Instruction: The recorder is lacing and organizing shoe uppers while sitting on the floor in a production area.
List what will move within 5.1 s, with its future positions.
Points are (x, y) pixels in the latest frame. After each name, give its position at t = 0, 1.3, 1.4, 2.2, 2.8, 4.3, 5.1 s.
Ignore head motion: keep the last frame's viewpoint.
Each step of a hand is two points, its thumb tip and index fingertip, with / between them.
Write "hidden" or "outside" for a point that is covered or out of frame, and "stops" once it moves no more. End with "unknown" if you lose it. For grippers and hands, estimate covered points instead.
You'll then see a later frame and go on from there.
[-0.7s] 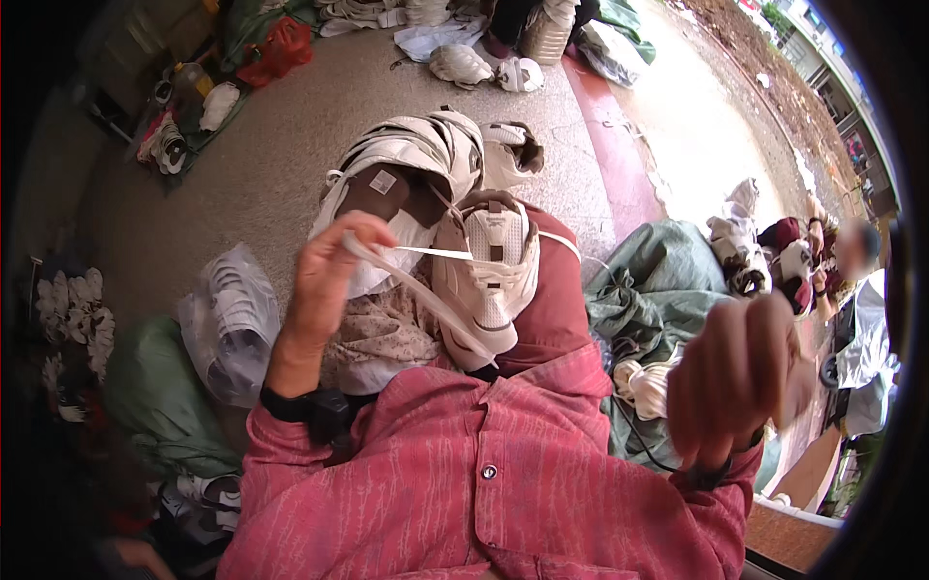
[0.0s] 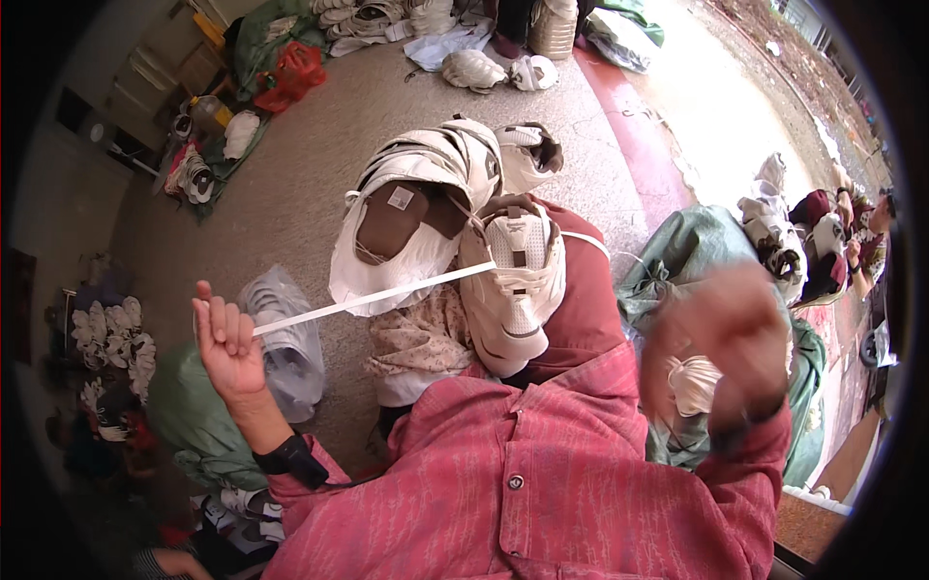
white flat shoelace: (436, 280) (469, 275) (475, 275) (518, 275) (515, 275) (459, 260) (438, 248)
left hand: (194, 303)/(204, 281) (232, 287)/(256, 277) (287, 276)/(311, 272) (498, 262)/(498, 257) (490, 257)/(492, 250) (355, 256)/(351, 251) (498, 263)/(499, 256)
right hand: (719, 380)/(666, 377) (837, 266)/(829, 262) (819, 264)/(812, 256) (544, 264)/(543, 259) (537, 255)/(530, 248) (552, 247)/(545, 234) (534, 260)/(533, 238)

